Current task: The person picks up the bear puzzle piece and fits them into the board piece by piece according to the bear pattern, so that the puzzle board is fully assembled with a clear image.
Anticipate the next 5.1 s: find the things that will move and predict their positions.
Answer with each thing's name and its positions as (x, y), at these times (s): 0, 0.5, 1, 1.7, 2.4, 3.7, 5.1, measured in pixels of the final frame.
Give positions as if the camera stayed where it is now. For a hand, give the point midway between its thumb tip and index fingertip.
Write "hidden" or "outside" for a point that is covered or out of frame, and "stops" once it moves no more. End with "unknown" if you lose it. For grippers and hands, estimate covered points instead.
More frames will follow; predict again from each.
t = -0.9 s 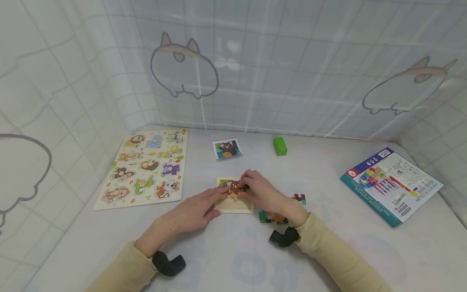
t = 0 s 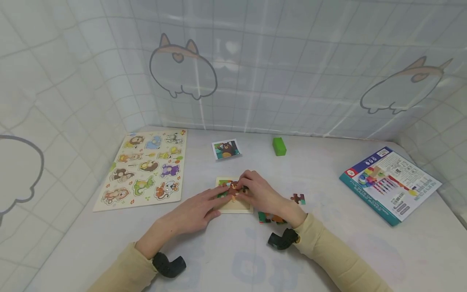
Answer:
right hand: (230, 196) (230, 197) (230, 197) (231, 196) (242, 194) (297, 200) (298, 198)

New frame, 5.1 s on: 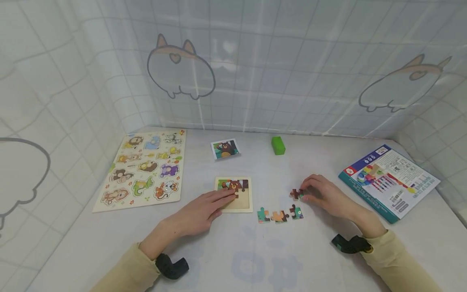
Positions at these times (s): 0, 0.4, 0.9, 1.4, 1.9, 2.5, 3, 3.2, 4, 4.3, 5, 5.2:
dark brown edge puzzle piece: (297, 195) (295, 192) (275, 192) (254, 188) (243, 187) (243, 190) stops
right hand: (297, 196) (295, 195) (275, 193) (253, 192) (239, 193) (240, 194) stops

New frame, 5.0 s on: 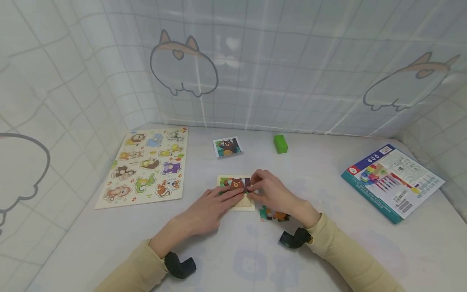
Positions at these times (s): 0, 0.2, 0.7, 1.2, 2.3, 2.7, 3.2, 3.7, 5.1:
teal corner puzzle piece: (265, 213) (265, 213) (265, 213) (264, 213) (263, 210) (264, 207) (246, 197) (231, 194) (228, 195)
left hand: (227, 204) (226, 205) (228, 203) (229, 203) (217, 202) stops
right hand: (241, 196) (244, 194) (261, 210) (262, 218) (262, 217) (263, 213) (245, 204) (229, 202) (224, 203)

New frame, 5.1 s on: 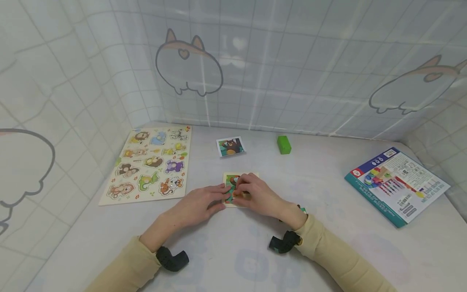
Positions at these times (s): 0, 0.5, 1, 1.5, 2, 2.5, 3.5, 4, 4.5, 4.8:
right hand: (227, 202) (227, 202) (232, 199) (235, 196) (237, 193) (237, 193) (276, 198) (279, 210) (279, 218) (279, 217)

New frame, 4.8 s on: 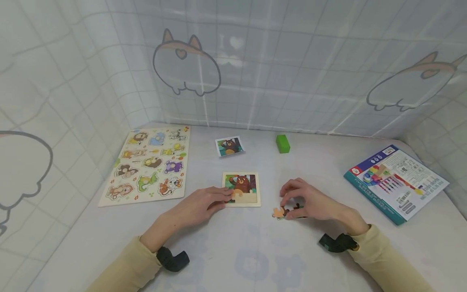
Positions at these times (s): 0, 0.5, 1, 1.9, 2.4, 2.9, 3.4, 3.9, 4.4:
orange and brown bear belly puzzle piece: (280, 213) (280, 212) (279, 211) (264, 194) (255, 194) (246, 198) (242, 197) stops
green and brown corner puzzle piece: (299, 208) (299, 208) (299, 208) (277, 205) (270, 204) hidden hidden hidden hidden
right hand: (278, 216) (278, 216) (278, 215) (262, 200) (253, 199) (245, 203) (239, 202) stops

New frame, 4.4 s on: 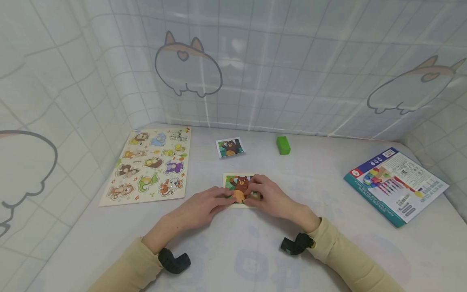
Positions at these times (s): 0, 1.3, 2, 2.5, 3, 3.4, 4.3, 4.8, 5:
right hand: (239, 202) (239, 202) (264, 196) (266, 200) (264, 202) (263, 203) (264, 202) (267, 199) (269, 196)

